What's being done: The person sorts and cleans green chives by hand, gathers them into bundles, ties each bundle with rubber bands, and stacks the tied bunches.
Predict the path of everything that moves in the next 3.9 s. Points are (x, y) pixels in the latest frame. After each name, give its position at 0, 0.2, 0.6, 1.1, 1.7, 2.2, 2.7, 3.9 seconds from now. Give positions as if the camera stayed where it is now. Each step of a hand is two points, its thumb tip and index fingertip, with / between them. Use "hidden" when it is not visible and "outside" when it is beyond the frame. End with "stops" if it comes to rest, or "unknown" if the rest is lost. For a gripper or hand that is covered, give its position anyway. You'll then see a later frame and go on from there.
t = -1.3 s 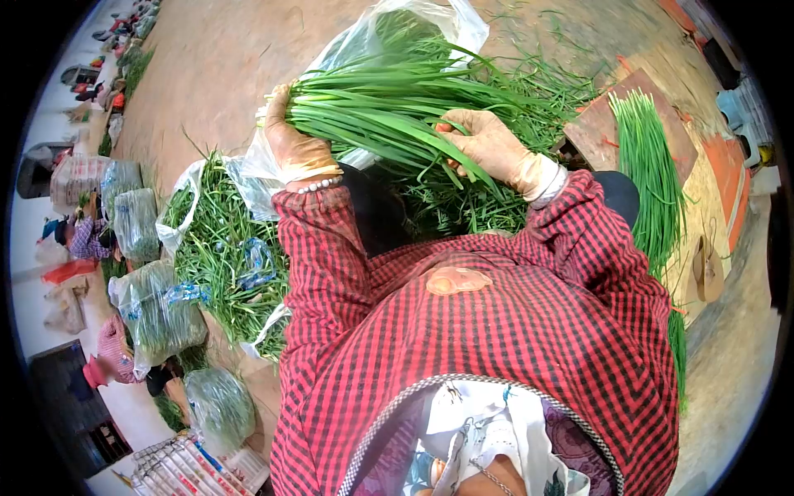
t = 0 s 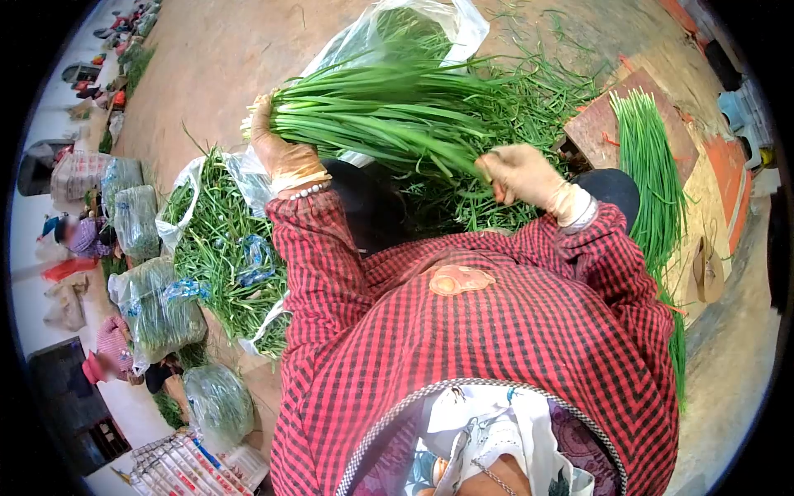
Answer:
bunch of green chives: (378, 112) (381, 113) (372, 118) (384, 113) (365, 133) (428, 100) (514, 142) (655, 171)
left hand: (262, 101)/(272, 92) (275, 92)/(273, 84) (271, 99)/(272, 93) (309, 83)/(299, 77) (325, 80)/(300, 75) (416, 50)/(384, 21) (574, 263)/(581, 256) (608, 92)/(605, 83)
right hand: (480, 163)/(482, 178) (482, 117)/(481, 162) (509, 148)/(505, 154) (422, 152)/(437, 168) (511, 192)/(512, 195) (480, 151)/(477, 121) (585, 128)/(556, 115) (702, 142)/(680, 112)

